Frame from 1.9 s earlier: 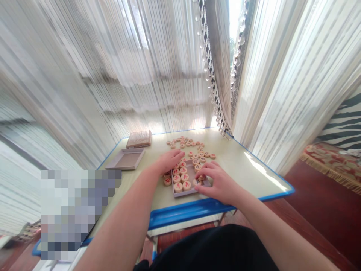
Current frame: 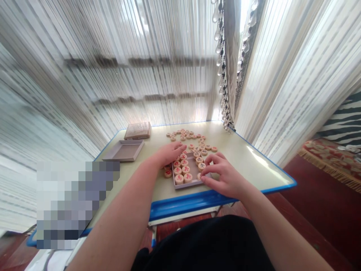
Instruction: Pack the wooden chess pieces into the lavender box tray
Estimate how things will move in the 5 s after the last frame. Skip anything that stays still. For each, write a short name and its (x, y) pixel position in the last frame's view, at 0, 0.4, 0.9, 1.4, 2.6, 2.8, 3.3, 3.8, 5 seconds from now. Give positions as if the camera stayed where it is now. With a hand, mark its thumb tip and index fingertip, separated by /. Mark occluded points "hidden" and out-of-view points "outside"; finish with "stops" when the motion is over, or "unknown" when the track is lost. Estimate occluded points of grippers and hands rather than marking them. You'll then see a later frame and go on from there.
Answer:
left hand: (187, 146)/(185, 146) (187, 146)/(185, 146) (186, 146)/(185, 146) (187, 146)/(184, 146) (185, 144)/(184, 146) (180, 139)/(183, 142) (169, 147)/(174, 143) (171, 144)/(175, 144) (177, 148)/(175, 149)
right hand: (202, 178)/(201, 180) (202, 180)/(201, 181) (208, 178)/(201, 179) (207, 176)/(201, 177) (206, 173)/(204, 175) (205, 160)/(201, 160) (198, 147)/(196, 147) (195, 148)/(196, 147) (197, 146)/(197, 144)

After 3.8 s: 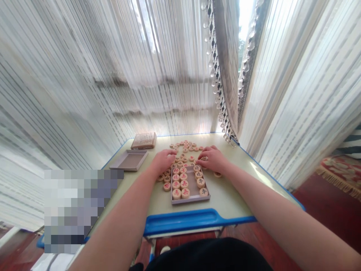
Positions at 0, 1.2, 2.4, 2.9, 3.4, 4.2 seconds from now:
round wooden chess piece with black character: (198, 162) (199, 159) (206, 187) (204, 189) (203, 190) (207, 190)
round wooden chess piece: hidden (177, 162) (176, 154) stops
left hand: (174, 156)/(177, 156) (179, 161)/(178, 161) (177, 155)/(175, 155) (179, 156)/(177, 155) stops
right hand: (196, 162)/(199, 160) (199, 159)/(199, 157) (207, 192)/(206, 185) (205, 195)/(204, 187) (206, 195)/(200, 192) (207, 191)/(203, 189)

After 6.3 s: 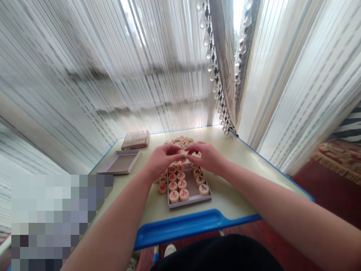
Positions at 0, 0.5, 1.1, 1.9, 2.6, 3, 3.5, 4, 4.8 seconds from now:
round wooden chess piece: (183, 153) (185, 155) (185, 164) (186, 165) (187, 166) (186, 167) stops
left hand: (185, 156)/(182, 150) (184, 153)/(182, 149) (183, 165)/(185, 161) (183, 166)/(187, 162) (183, 165)/(186, 163) (184, 165)/(186, 163) (183, 164)/(186, 164) (177, 158)/(180, 157) (167, 158)/(171, 154)
right hand: (188, 156)/(185, 153) (188, 161)/(187, 156) (188, 171)/(186, 165) (188, 173)/(187, 169) (188, 175)/(188, 171) (189, 173)/(188, 170) (189, 171)/(187, 169) (188, 166)/(188, 166) (206, 152)/(205, 151)

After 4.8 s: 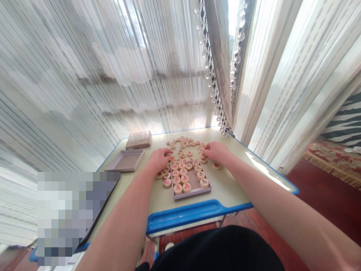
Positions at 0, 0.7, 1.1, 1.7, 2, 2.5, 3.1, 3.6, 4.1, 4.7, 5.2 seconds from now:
left hand: (169, 156)/(172, 153) (170, 155)/(173, 154) (172, 156)/(176, 154) (169, 157)/(174, 155) (169, 156)/(173, 153) (172, 157)/(175, 157) (173, 157)/(175, 156) (167, 152)/(170, 147) (164, 153)/(162, 148) (167, 150)/(171, 145) (168, 151)/(173, 152)
right hand: (205, 151)/(204, 150) (207, 156)/(204, 152) (221, 170)/(210, 165) (212, 158)/(209, 153) (210, 156)/(207, 154) (205, 159)/(206, 158) (200, 152)/(203, 152) (201, 148)/(198, 145) (200, 148)/(198, 148) (199, 150)/(195, 149) (199, 151)/(195, 151)

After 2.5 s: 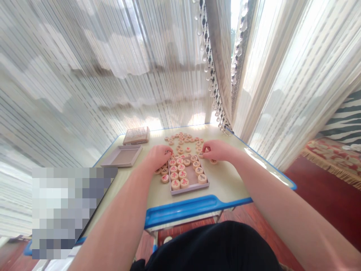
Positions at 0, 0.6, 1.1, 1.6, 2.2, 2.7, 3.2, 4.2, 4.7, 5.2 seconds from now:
left hand: (170, 153)/(173, 153) (171, 152)/(173, 152) (165, 148)/(169, 143) (162, 148)/(160, 143) (165, 146)/(169, 140) (166, 146)/(171, 147) (166, 148)/(170, 145) (176, 145)/(178, 143) (172, 145)/(175, 142) (170, 145)/(173, 140)
right hand: (204, 155)/(204, 154) (199, 148)/(202, 148) (200, 144)/(197, 142) (199, 144)/(197, 144) (198, 146)/(194, 145) (198, 147)/(194, 147) (201, 145)/(198, 145) (200, 142)/(195, 142) (201, 145)/(196, 144) (201, 140)/(197, 138)

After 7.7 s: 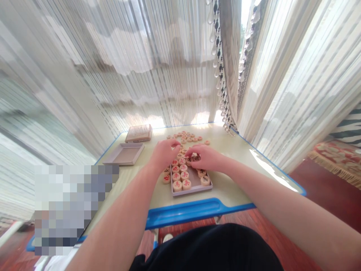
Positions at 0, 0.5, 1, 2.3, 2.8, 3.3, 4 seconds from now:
round wooden chess piece: hidden hidden hidden hidden (174, 146) (173, 146) (188, 149)
left hand: (179, 147)/(181, 146) (179, 147)/(181, 147) (184, 147)/(184, 150) (180, 142)/(178, 149) (174, 144)/(176, 148) (175, 148)/(174, 148) (190, 150)/(189, 148)
right hand: (191, 163)/(186, 159) (191, 159)/(187, 155) (196, 146)/(193, 147) (208, 143)/(203, 140) (208, 143)/(203, 140) (209, 143)/(204, 141) (190, 153)/(185, 148)

